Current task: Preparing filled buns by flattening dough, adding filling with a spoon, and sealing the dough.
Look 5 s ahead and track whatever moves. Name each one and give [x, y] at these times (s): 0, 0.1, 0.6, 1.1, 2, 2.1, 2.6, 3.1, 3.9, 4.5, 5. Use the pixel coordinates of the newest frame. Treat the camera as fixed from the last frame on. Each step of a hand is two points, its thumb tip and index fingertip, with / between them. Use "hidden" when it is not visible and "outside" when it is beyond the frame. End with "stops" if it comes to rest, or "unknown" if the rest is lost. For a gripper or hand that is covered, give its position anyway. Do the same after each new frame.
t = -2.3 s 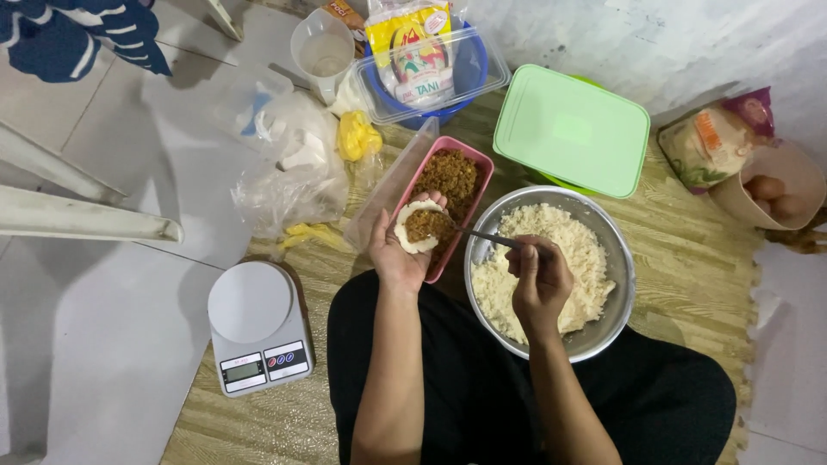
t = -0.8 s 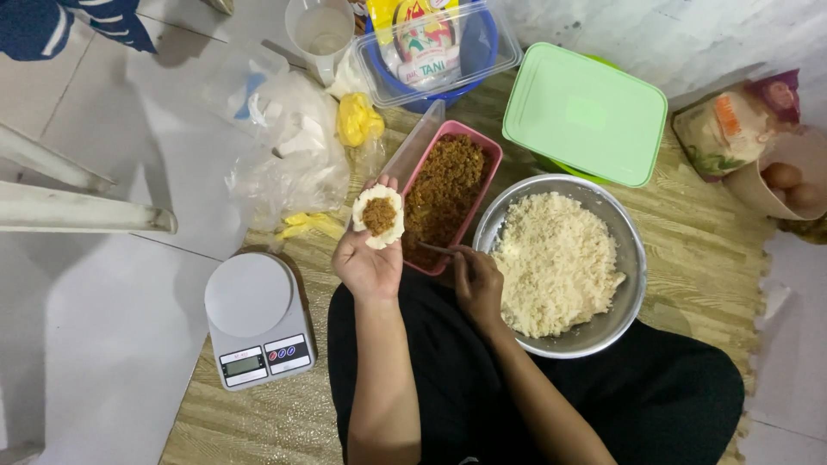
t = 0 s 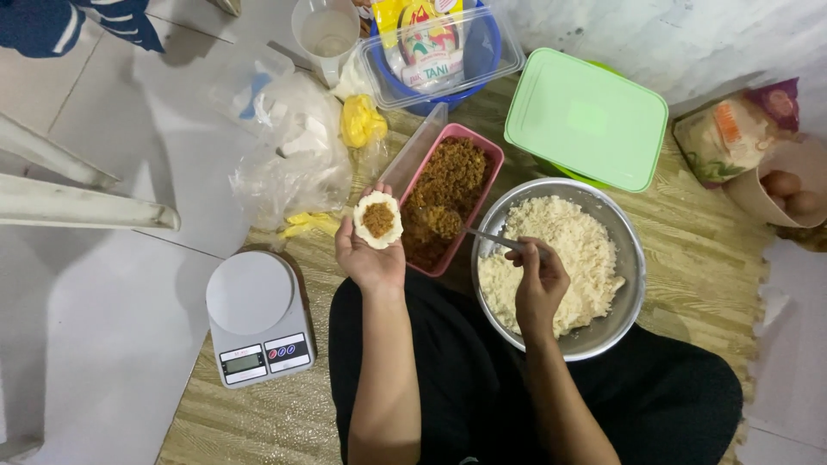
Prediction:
white dough round with brown filling: [377, 220] [391, 219] [418, 219] [418, 219] [429, 223] [429, 224] [431, 224] [432, 225] [425, 221] stops
metal spoon: [483, 235] [489, 231] [483, 234] [477, 244] [492, 239] [491, 237] [495, 239] [502, 241] [515, 235] [512, 240] [497, 239]
left hand: [345, 217]/[365, 188] [359, 214]/[380, 188] [382, 205]/[414, 185] [383, 204]/[416, 185] [391, 207]/[417, 196] [394, 205]/[418, 196] [396, 203]/[423, 196] [399, 201]/[432, 194] [394, 199]/[424, 190] stops
right hand: [528, 244]/[519, 239] [539, 247]/[528, 240] [533, 259]/[525, 251] [504, 273]/[496, 276] [521, 265]/[514, 266] [524, 267]/[516, 265] [529, 263]/[517, 264] [529, 260]/[518, 263] [554, 261]/[543, 258] [561, 265]/[551, 261] [539, 264]/[529, 264]

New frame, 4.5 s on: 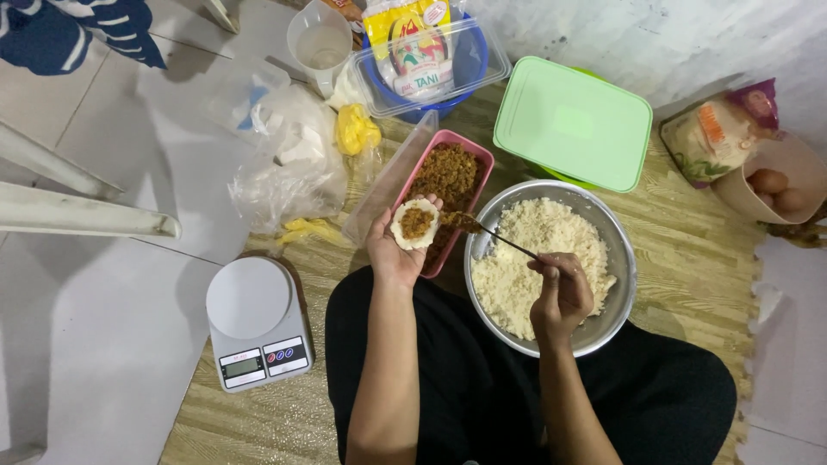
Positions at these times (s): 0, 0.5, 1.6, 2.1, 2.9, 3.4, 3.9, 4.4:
white dough round with brown filling: [415, 223] [418, 228] [428, 233] [427, 229] [409, 219] [410, 217] [466, 198] [484, 184]
metal spoon: [501, 239] [487, 237] [491, 236] [488, 236] [485, 233] [456, 254] hidden hidden
left hand: [386, 208]/[416, 195] [387, 208]/[421, 197] [400, 205]/[438, 204] [400, 202]/[435, 200] [380, 201]/[410, 188] [382, 199]/[412, 186] [441, 174]/[472, 168] [461, 161]/[489, 157]
right hand: [549, 262]/[540, 258] [528, 260]/[518, 261] [547, 233]/[535, 230] [534, 237]/[524, 234] [511, 243]/[506, 236] [462, 257]/[461, 249] [561, 226]/[562, 221] [648, 186]/[647, 196]

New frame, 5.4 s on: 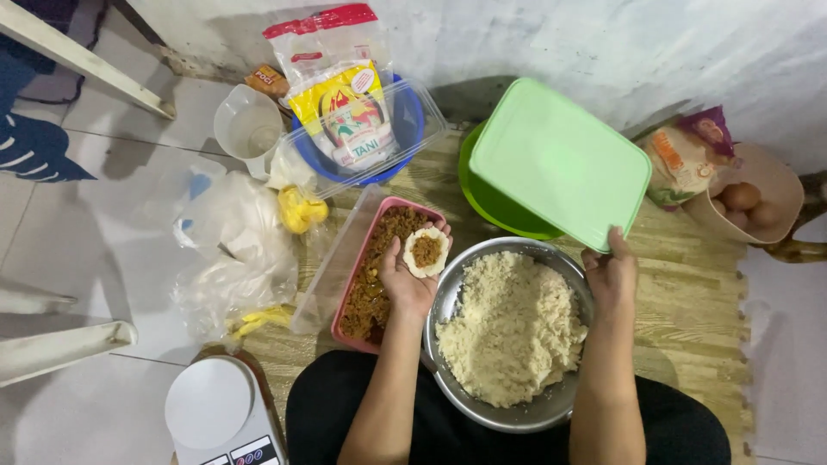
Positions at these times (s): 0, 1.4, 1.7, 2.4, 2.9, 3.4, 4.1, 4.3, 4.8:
white dough round with brown filling: [426, 252] [337, 308] [342, 309] [370, 307] [374, 311] stops
metal spoon: hidden [415, 324] [411, 327] [452, 309] [428, 334] [423, 337] [420, 344] [417, 344] [414, 350]
box with light green lid: [561, 164] [529, 181] stops
left hand: [393, 237]/[425, 222] [299, 305]/[328, 273] [301, 306]/[333, 273] [332, 292]/[373, 270] [340, 292]/[378, 277] stops
right hand: [622, 226]/[612, 228] [421, 348]/[435, 325] [408, 338]/[417, 324] [496, 309]/[483, 305] [458, 331]/[454, 332] [448, 340]/[445, 341] [442, 350]/[437, 349] [438, 348]/[434, 349] [437, 352]/[429, 355]

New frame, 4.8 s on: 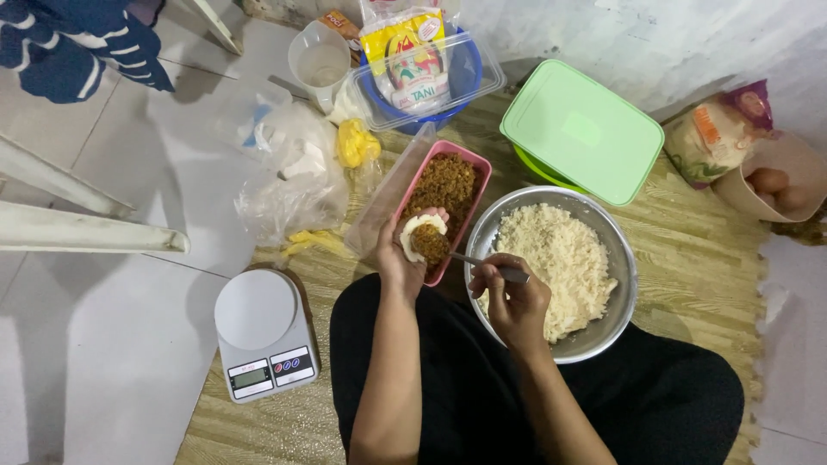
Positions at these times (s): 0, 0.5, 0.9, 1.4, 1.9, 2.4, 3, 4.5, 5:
metal spoon: [468, 260] [484, 254] [483, 254] [468, 262] [477, 253] [502, 243] [494, 254] [466, 262] [463, 263]
left hand: [391, 214]/[432, 208] [384, 216]/[427, 206] [383, 215]/[427, 206] [382, 215]/[423, 206] [384, 214]/[426, 206] [382, 214]/[425, 204] [379, 216]/[414, 200] [385, 218]/[426, 207] [386, 216]/[427, 207]
right hand: [490, 261]/[481, 266] [523, 257]/[505, 259] [521, 259]/[505, 261] [490, 271]/[479, 275] [514, 256]/[491, 259] [552, 246]/[536, 246] [538, 260]/[522, 261] [485, 273]/[480, 272] [484, 272]/[477, 272]

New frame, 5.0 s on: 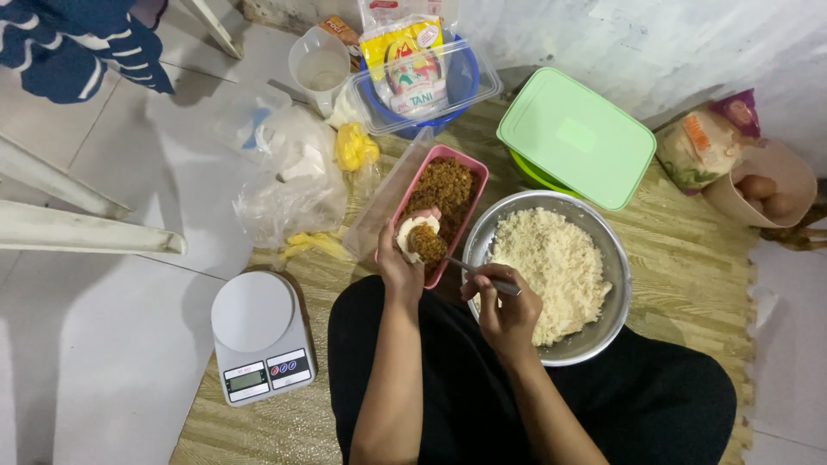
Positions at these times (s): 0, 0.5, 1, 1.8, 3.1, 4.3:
metal spoon: [463, 265] [472, 266] [468, 266] [496, 253] [480, 252] [485, 252]
right hand: [483, 273]/[477, 274] [496, 274]/[488, 277] [487, 274]/[481, 275] [541, 259]/[522, 257] [518, 253]/[496, 257] [530, 255]/[511, 255]

